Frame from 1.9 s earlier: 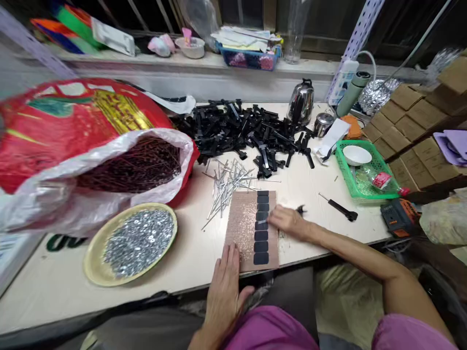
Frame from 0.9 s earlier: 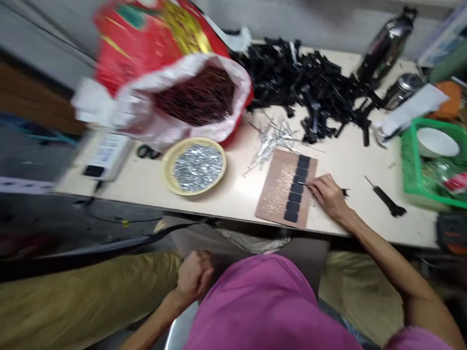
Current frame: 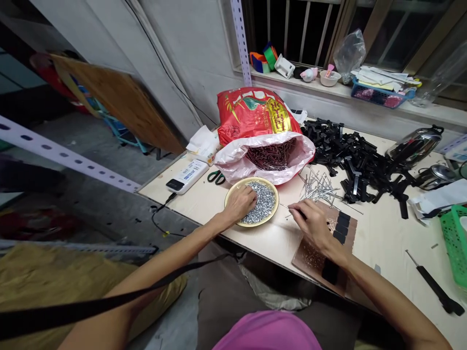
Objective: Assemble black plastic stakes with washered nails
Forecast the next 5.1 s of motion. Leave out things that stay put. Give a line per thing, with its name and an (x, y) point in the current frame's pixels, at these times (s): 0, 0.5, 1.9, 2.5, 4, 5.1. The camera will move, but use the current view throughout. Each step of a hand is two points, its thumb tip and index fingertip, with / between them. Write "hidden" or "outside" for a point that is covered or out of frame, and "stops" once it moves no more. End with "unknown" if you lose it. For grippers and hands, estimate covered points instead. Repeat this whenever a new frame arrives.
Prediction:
black plastic stake with nail: (306, 214) (278, 201) (288, 204) (290, 202) (290, 206) (289, 207)
left hand: (254, 198)/(255, 202) (257, 191)/(252, 193) (265, 191)/(258, 193) (267, 196)/(264, 196) (266, 196)/(260, 197) (263, 198)/(257, 200)
right hand: (291, 209)/(285, 210) (265, 197)/(255, 194) (269, 198)/(265, 196) (270, 197)/(271, 201) (267, 204)/(268, 199) (278, 205)/(273, 201)

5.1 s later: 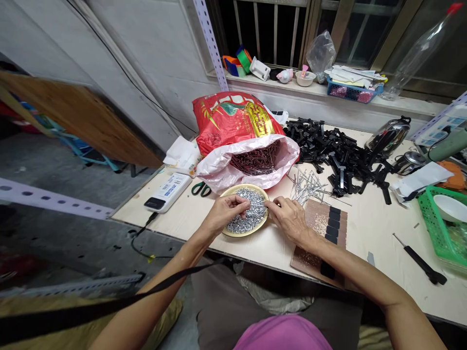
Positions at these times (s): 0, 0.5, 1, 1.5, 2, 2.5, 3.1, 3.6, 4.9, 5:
black plastic stake with nail: (281, 209) (313, 212) (358, 222) (352, 266) (354, 257) (359, 232) (331, 340) hidden hidden hidden
right hand: (269, 208)/(264, 205) (301, 210)/(296, 209) (346, 216)/(343, 218) (338, 255)/(333, 255) (337, 252)/(332, 251) (346, 223)/(342, 226) (305, 313)/(308, 326) (313, 312)/(303, 315) (332, 183)/(332, 183) (328, 183)/(327, 184)

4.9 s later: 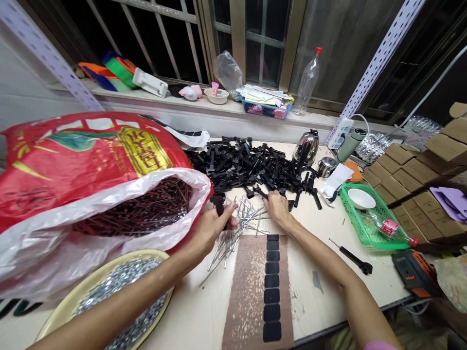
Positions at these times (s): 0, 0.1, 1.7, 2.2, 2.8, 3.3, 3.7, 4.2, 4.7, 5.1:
bunch of black plastic stakes: (218, 203) (221, 203) (223, 212) (192, 216) (154, 246) (181, 239) (185, 241) (196, 246) (187, 242) (202, 238)
left hand: (239, 202)/(238, 210) (241, 201)/(240, 210) (240, 218)/(235, 208) (210, 215)/(209, 210) (194, 252)/(177, 225) (205, 247)/(191, 237) (201, 254)/(196, 238) (211, 254)/(207, 239) (213, 253)/(216, 245) (224, 254)/(220, 245)
right hand: (265, 201)/(266, 201) (259, 204)/(260, 205) (276, 206)/(275, 206) (214, 230)/(206, 215) (267, 210)/(263, 214) (230, 204)/(230, 173) (208, 215)/(200, 214) (191, 223)/(183, 220) (255, 224)/(255, 229) (230, 215)/(240, 195)

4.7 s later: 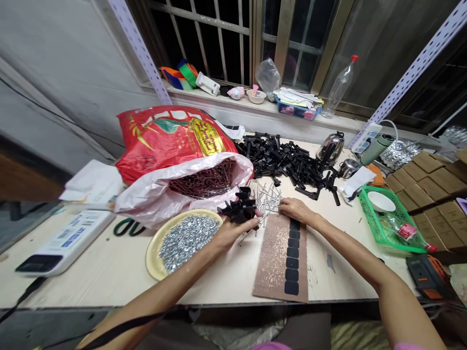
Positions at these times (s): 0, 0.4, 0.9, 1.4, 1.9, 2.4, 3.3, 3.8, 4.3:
bunch of black plastic stakes: (239, 207) (248, 207) (253, 210) (249, 204) (255, 207) (239, 204) (252, 207) (239, 198) (248, 199)
left hand: (257, 217)/(256, 214) (263, 221)/(258, 216) (268, 225)/(261, 221) (264, 218)/(260, 214) (260, 222)/(259, 216) (259, 217)/(256, 211) (260, 222)/(256, 217) (256, 212)/(250, 211) (257, 213)/(253, 210)
right hand: (281, 209)/(279, 213) (278, 188)/(284, 176) (267, 205)/(266, 199) (307, 199)/(303, 200) (283, 189)/(275, 197) (290, 190)/(288, 191) (258, 200)/(260, 204) (286, 193)/(285, 199) (283, 175)/(285, 158)

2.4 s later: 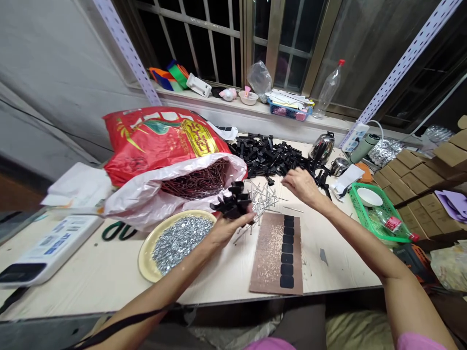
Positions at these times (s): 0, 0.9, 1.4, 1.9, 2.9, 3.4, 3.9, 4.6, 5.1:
bunch of black plastic stakes: (233, 202) (246, 205) (233, 197) (242, 198) (236, 196) (245, 192) (235, 192) (212, 194) (217, 193)
small bunch of black plastic stakes: hidden hidden hidden hidden hidden hidden (261, 192) (265, 191) (272, 189)
left hand: (253, 214)/(250, 208) (254, 220)/(251, 215) (250, 209)/(244, 209) (251, 211)/(247, 208) (252, 207)/(245, 205) (256, 202)/(253, 198) (249, 193)/(246, 197) (237, 189)/(227, 190) (237, 188)/(226, 191)
right hand: (283, 187)/(281, 189) (252, 198)/(254, 202) (280, 191)/(278, 197) (275, 173)/(277, 157) (245, 192)/(248, 176) (249, 188)/(244, 186) (247, 193)/(250, 192) (251, 187)/(253, 187) (259, 187)/(262, 189)

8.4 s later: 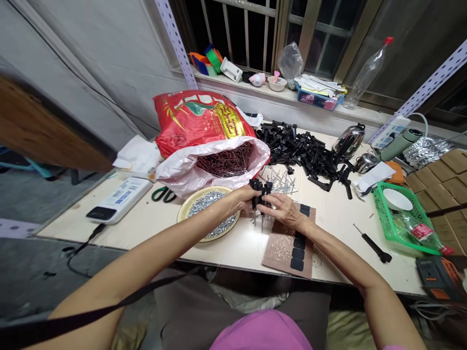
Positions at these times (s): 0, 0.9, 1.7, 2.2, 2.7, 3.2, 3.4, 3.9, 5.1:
bunch of black plastic stakes: (260, 193) (249, 191) stops
black plastic stake with nail: hidden (272, 202) (247, 210) (248, 207) (250, 207) (258, 212) stops
left hand: (266, 194)/(264, 187) (216, 209)/(216, 215) (220, 201)/(214, 203) (222, 198)/(216, 201) (226, 198)/(220, 201) (227, 201)/(224, 202) stops
right hand: (265, 207)/(255, 211) (267, 201)/(260, 194) (234, 209)/(218, 203) (234, 208)/(218, 200) (237, 207)/(222, 199) (237, 208)/(234, 206) (237, 205)/(237, 207) (234, 201)/(235, 204) (233, 205)/(235, 205)

